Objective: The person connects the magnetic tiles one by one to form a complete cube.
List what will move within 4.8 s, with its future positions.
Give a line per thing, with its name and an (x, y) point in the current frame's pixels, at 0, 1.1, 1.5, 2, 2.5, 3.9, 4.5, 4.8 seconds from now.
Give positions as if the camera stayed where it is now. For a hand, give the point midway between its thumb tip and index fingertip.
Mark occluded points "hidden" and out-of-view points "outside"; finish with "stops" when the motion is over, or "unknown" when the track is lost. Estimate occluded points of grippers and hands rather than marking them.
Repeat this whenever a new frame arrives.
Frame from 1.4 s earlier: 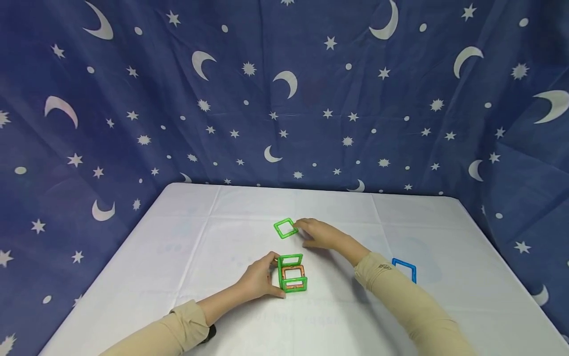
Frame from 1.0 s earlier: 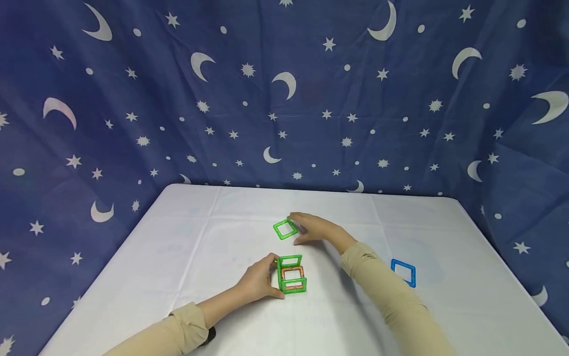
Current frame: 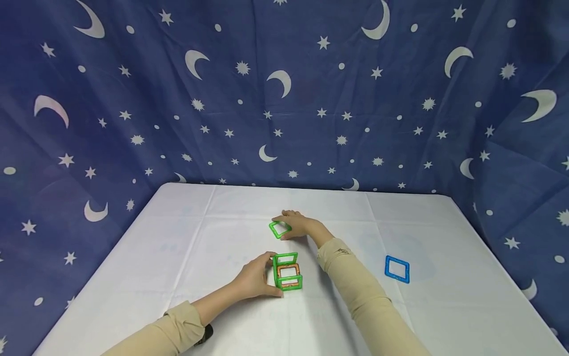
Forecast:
green square magnetic tile: (281, 228) (289, 230) (295, 232) (301, 234) (308, 238) (310, 256) (306, 263) (302, 269)
right hand: (275, 229) (284, 232) (290, 233) (296, 235) (302, 237) (308, 254) (303, 263) (299, 268)

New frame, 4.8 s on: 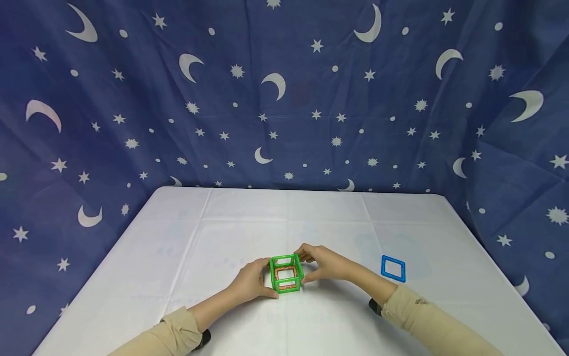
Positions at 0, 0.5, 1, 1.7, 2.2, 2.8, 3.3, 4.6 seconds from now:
green and orange magnetic tile cube: (285, 273) (287, 273) (287, 272) (286, 272) (286, 269) (289, 262) (293, 265) (294, 263)
green square magnetic tile: (299, 270) (299, 270) (300, 269) (298, 268) (298, 265) (295, 254) stops
left hand: (276, 278) (278, 277) (276, 275) (276, 273) (275, 270) (275, 270) (278, 265) (285, 261)
right hand: (296, 270) (296, 271) (296, 271) (294, 267) (294, 262) (294, 250) (304, 258) (299, 258)

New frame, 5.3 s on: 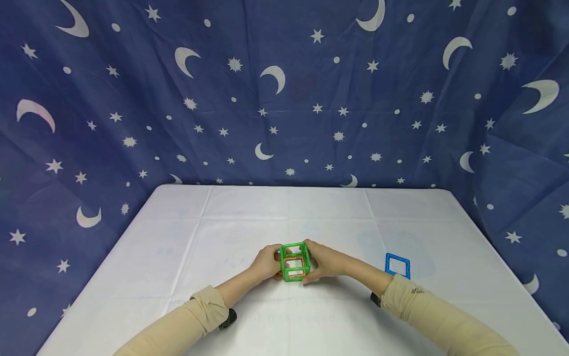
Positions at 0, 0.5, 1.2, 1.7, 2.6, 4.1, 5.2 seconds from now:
right hand: (299, 267) (300, 266) (299, 264) (300, 256) (295, 267) (363, 258) (394, 268)

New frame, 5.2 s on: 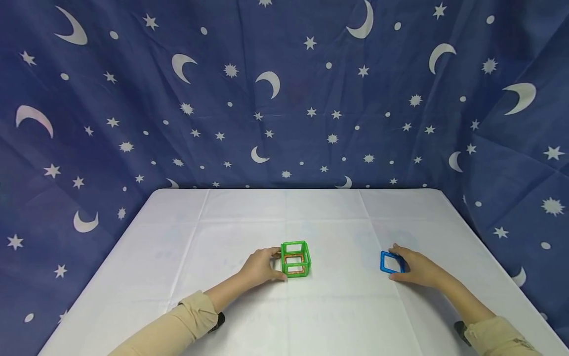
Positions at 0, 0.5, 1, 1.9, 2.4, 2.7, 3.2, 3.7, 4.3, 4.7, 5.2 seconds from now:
blue square magnetic tile: (392, 263) (393, 261) (388, 259) (359, 249) (336, 244) (324, 245) (312, 246) (301, 249) stops
right hand: (388, 265) (389, 262) (384, 262) (356, 249) (332, 245) (320, 245) (309, 247) (298, 250) (297, 251) (311, 244) (308, 249)

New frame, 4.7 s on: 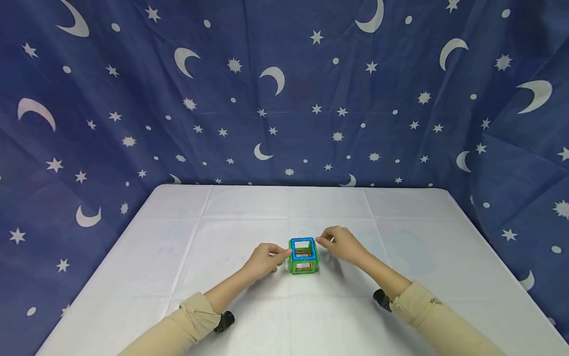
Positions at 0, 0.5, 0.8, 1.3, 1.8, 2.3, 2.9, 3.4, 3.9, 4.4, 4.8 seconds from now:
left hand: (290, 254) (292, 256) (293, 256) (293, 254) (288, 247) (293, 255) (298, 242) (302, 240) (292, 234) (296, 249) (300, 253)
right hand: (314, 244) (311, 249) (312, 249) (312, 249) (314, 247) (311, 255) (315, 237) (306, 239) (312, 233) (315, 250) (319, 253)

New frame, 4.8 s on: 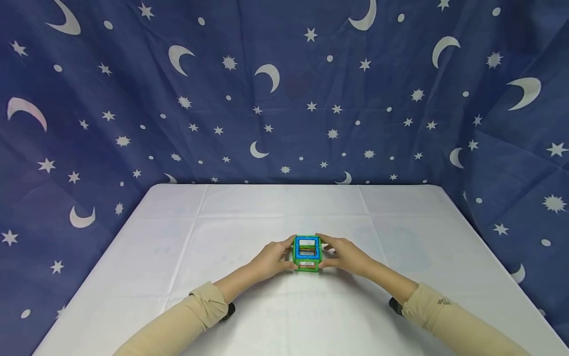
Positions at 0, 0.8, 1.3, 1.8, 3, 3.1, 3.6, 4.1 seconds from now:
left hand: (297, 251) (298, 252) (298, 256) (297, 257) (292, 273) stops
right hand: (315, 250) (316, 251) (314, 254) (315, 254) (319, 273) (317, 272) (311, 273) (311, 274)

